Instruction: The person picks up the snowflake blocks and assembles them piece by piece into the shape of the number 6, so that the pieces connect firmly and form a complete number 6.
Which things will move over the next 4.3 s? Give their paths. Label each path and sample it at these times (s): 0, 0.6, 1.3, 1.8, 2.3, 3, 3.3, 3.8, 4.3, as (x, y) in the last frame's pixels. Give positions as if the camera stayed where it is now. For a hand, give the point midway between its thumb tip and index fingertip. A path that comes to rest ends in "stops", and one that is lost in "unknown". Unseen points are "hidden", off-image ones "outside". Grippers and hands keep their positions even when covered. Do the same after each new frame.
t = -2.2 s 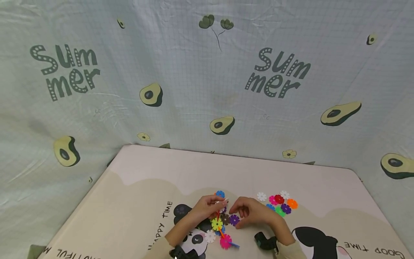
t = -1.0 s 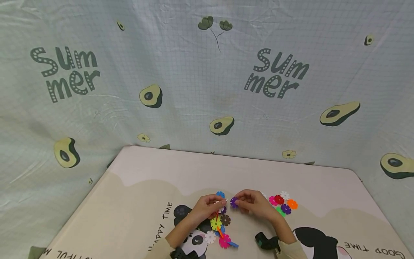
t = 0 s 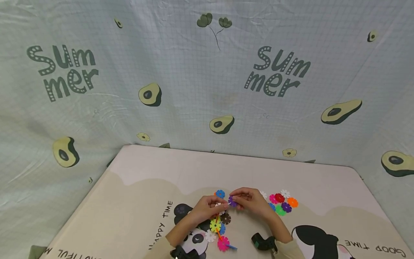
purple snowflake block: (233, 201) (230, 204) (225, 203) stops
brown snowflake block: (226, 218) (226, 218) (226, 218) (227, 217) (235, 214) (233, 204) stops
right hand: (229, 197) (227, 199) (225, 216) (224, 217) (229, 214) (232, 204) (232, 204) (228, 206) (230, 202)

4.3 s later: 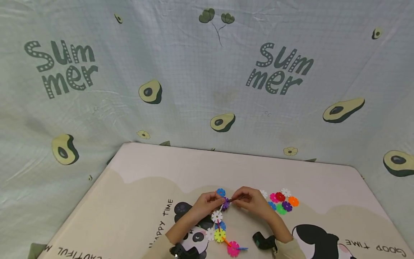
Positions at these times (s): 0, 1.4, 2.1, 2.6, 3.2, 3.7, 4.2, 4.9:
blue snowflake block: (221, 192) (221, 192) (227, 194) (238, 200) (238, 199) (235, 199) stops
right hand: (230, 200) (221, 192) (225, 196) (235, 198) (236, 198) (234, 197) (232, 199) (230, 198)

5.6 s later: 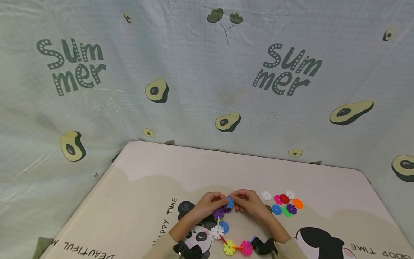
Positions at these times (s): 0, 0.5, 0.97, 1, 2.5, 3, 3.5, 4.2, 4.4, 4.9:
purple snowflake block: (219, 214) (218, 214) (218, 214) (218, 214) (216, 214) (216, 219) (214, 222) stops
blue snowflake block: (230, 203) (229, 204) (229, 203) (229, 203) (228, 204) (226, 208) (223, 210) stops
dark purple snowflake block: (227, 210) (227, 210) (231, 212) (232, 212) (236, 203) (232, 203) stops
blue snowflake block: (224, 227) (224, 227) (224, 227) (224, 227) (224, 227) (224, 227) (224, 227) (226, 226) (231, 225) (239, 211)
right hand: (227, 198) (225, 208) (230, 209) (231, 209) (231, 203) (230, 204) (228, 214) (223, 224) (228, 221) (236, 206)

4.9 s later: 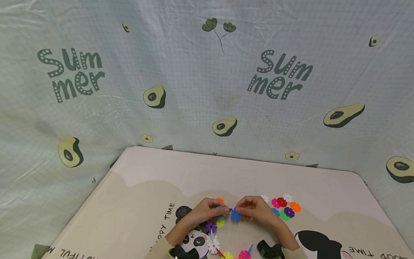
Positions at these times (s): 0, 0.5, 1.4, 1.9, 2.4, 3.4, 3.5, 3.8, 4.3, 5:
purple snowflake block: (211, 227) (211, 228) (211, 233) (209, 234) (207, 235) (207, 234) (207, 235) (208, 235) (211, 236) (211, 237)
blue snowflake block: (219, 212) (219, 213) (218, 215) (216, 219) stops
dark purple snowflake block: (230, 209) (229, 210) hidden hidden hidden (221, 214) stops
blue snowflake block: (236, 214) (237, 211) (233, 214) (230, 215) (227, 212) (228, 212) stops
orange snowflake block: (220, 200) (220, 200) (220, 200) (220, 200) (222, 199) (232, 206) stops
right hand: (234, 210) (234, 206) (229, 209) (225, 207) (220, 202) (227, 208) (228, 209) (233, 210) (234, 209) (231, 209)

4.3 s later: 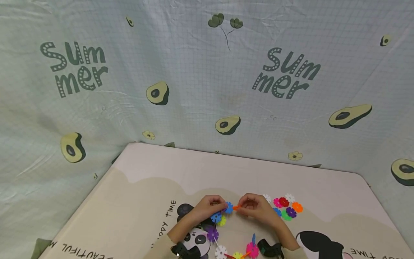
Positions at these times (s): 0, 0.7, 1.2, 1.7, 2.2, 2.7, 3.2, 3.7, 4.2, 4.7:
multicolored snowflake block chain: (213, 237) (213, 237) (208, 242) (204, 240) (207, 240) (209, 242) (208, 243) (208, 244) (204, 241) (193, 233)
purple snowflake block: (213, 235) (213, 235) (208, 242) (204, 240) (207, 240) (209, 242) (208, 243) (208, 245) (204, 241) (193, 233)
blue snowflake block: (216, 217) (216, 217) (209, 223) (207, 221) (208, 221) (210, 223) (209, 225) (205, 225) (200, 223) (189, 216)
dark purple snowflake block: (223, 212) (222, 212) hidden hidden hidden hidden hidden (209, 218) (202, 215) (193, 209)
blue snowflake block: (228, 208) (227, 208) (221, 213) (218, 213) (219, 212) (219, 210) (218, 211) (214, 213) (205, 208) (198, 204)
orange snowflake block: (237, 208) (235, 207) (230, 207) (227, 206) (227, 206) (229, 207) (227, 209) (221, 210) (211, 202) (204, 199)
yellow snowflake block: (222, 221) (222, 221) (222, 221) (221, 219) (227, 217) (236, 208) (234, 209) (228, 208) (218, 199) (211, 196)
left hand: (224, 206) (223, 207) (226, 207) (224, 206) (224, 205) (226, 207) (225, 210) (224, 206) (214, 198) (207, 194)
right hand: (236, 208) (233, 208) (226, 208) (220, 219) (227, 216) (235, 206) (233, 208) (226, 206) (221, 207) (209, 200)

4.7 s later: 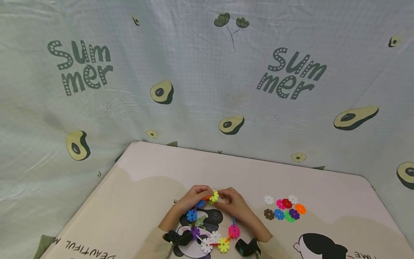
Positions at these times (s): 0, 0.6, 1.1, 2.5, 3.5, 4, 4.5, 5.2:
multicolored snowflake block chain: (196, 232) (196, 232) (196, 233) (209, 242) stops
purple snowflake block: (195, 232) (195, 232) (195, 233) (211, 247) (211, 246) stops
blue snowflake block: (191, 215) (192, 215) (192, 215) (205, 229) (203, 228) stops
dark purple snowflake block: (196, 209) (196, 208) (197, 209) (208, 221) (204, 220) stops
blue snowflake block: (201, 204) (202, 204) (202, 204) (212, 214) (207, 213) stops
orange snowflake block: (207, 199) (208, 199) (208, 199) (217, 209) (213, 207) stops
yellow snowflake block: (214, 196) (215, 196) (216, 196) (224, 204) (219, 203) (217, 200) stops
yellow snowflake block: hidden (213, 203) (219, 205) (231, 205) (225, 204) stops
white snowflake block: (215, 237) (215, 237) (215, 237) (215, 237) (215, 237) (215, 235) (221, 233) (232, 210)
left hand: (210, 194) (211, 194) (211, 195) (219, 204) (217, 199) (220, 201) stops
right hand: (212, 200) (212, 203) (213, 206) (228, 205) (217, 226) (210, 238) (216, 228) (229, 206)

